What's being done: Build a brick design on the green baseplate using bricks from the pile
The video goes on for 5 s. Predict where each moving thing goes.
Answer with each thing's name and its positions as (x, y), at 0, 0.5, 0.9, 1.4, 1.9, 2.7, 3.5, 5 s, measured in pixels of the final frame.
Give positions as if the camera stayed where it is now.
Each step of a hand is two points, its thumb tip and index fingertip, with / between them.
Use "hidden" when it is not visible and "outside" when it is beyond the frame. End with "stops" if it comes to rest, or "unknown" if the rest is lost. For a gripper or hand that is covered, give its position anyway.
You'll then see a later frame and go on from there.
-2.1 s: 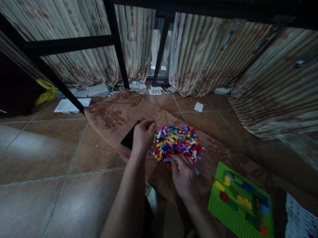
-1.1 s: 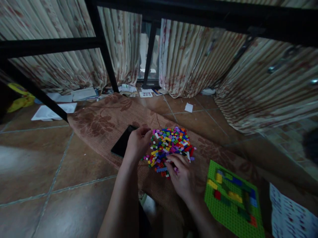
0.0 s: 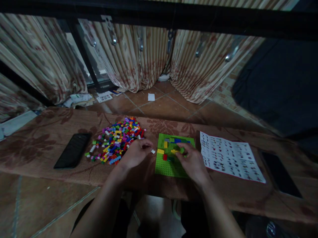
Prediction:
left hand: (154, 149)/(155, 149) (155, 150)/(157, 150) (158, 151)/(158, 149) (160, 149)/(159, 148) (160, 149)/(159, 147) (148, 151)/(153, 151) (113, 147)/(120, 143) (123, 146)/(129, 146)
right hand: (177, 151)/(175, 145) (178, 153)/(174, 152) (180, 153)/(175, 152) (180, 154)/(175, 154) (181, 154)/(175, 152) (165, 155)/(160, 153) (136, 155)/(136, 151) (143, 154)/(140, 153)

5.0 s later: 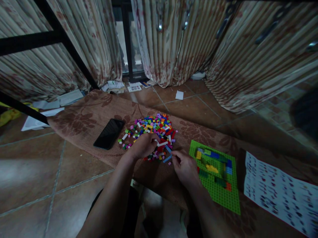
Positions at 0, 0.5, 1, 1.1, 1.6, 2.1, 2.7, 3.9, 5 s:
yellow brick: (193, 161) (193, 161) (193, 161) (193, 161) (193, 161) (193, 161) (193, 161) (193, 161) (186, 171)
long white brick: hidden hidden (161, 138) (161, 138) (169, 139) (168, 138) (185, 152) outside (165, 142)
left hand: (156, 143)/(161, 144) (159, 144)/(161, 144) (157, 140)/(158, 140) (157, 140)/(158, 140) (159, 141)/(160, 140) (166, 139)/(170, 136) (177, 139)/(178, 146) outside (166, 158)/(168, 150)
right hand: (174, 156)/(169, 154) (174, 148)/(170, 144) (170, 143)/(167, 140) (171, 143)/(168, 140) (172, 143)/(170, 139) (171, 143)/(170, 140) (185, 156)/(182, 151) outside (187, 158)/(183, 157)

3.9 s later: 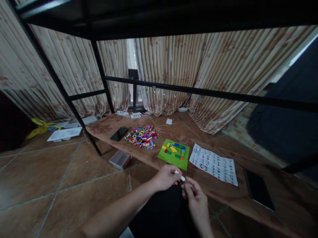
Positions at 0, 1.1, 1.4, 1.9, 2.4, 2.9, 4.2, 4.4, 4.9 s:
yellow brick: (164, 147) (159, 149) (158, 149) (163, 145) hidden hidden (167, 147) (167, 147) hidden
long white brick: (180, 176) (150, 137) stops
left hand: (181, 175)/(181, 176) (149, 141)/(150, 138) (157, 149)/(161, 142) (164, 146)/(165, 142) (166, 147)/(167, 144) stops
right hand: (186, 183)/(184, 178) (160, 143)/(159, 144) (159, 143)/(158, 144) (171, 142)/(171, 144) (179, 142)/(178, 144) (179, 142)/(179, 144) (196, 130)/(190, 129) (203, 121)/(196, 116) (185, 142)/(186, 142)

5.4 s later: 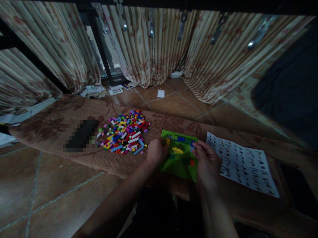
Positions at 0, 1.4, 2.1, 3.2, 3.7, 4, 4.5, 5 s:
left hand: (166, 147)/(166, 143) (164, 144)/(165, 144) (161, 157)/(163, 158) (163, 157)/(166, 149) (165, 153)/(164, 144) stops
right hand: (198, 145)/(198, 142) (203, 146)/(201, 144) (199, 146)/(198, 144) (201, 146)/(199, 144) (201, 147)/(199, 144) (185, 154)/(181, 151) (177, 159)/(172, 156) (174, 163)/(172, 157)

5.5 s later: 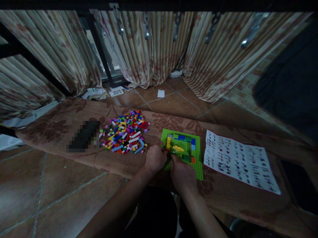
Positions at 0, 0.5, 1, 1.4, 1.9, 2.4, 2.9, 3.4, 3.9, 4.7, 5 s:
left hand: (165, 152)/(164, 145) (166, 152)/(164, 145) (166, 152)/(164, 146) (166, 152)/(164, 146) (166, 152)/(164, 147) (163, 149)/(165, 148) (170, 158)/(173, 152) stops
right hand: (173, 161)/(171, 156) (173, 164)/(171, 156) (174, 165)/(170, 159) (174, 166)/(171, 158) (173, 167)/(171, 156) (172, 163)/(172, 155) (186, 166)/(186, 158) (185, 169)/(179, 157) (184, 169)/(179, 157) (198, 166)/(197, 161) (196, 165)/(195, 161)

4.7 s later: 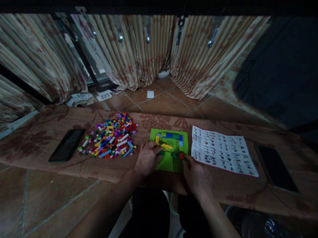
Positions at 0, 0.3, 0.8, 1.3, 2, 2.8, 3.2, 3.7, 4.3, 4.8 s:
long white brick: (122, 143) (122, 143) (122, 143) (122, 143) (122, 143) (120, 145) (128, 141) (149, 137) (135, 151) (135, 151)
left hand: (160, 156)/(163, 151) (160, 156)/(163, 151) (160, 157)/(163, 150) (153, 156)/(154, 150) (152, 136)/(151, 130) (119, 148)/(120, 143) (126, 144)/(128, 144) (148, 139)/(151, 139) (124, 140)/(128, 138) (124, 135)/(126, 135)
right hand: (185, 161)/(186, 157) (184, 160)/(184, 157) (183, 159)/(183, 156) (185, 160)/(185, 157) (194, 146)/(195, 139) unknown

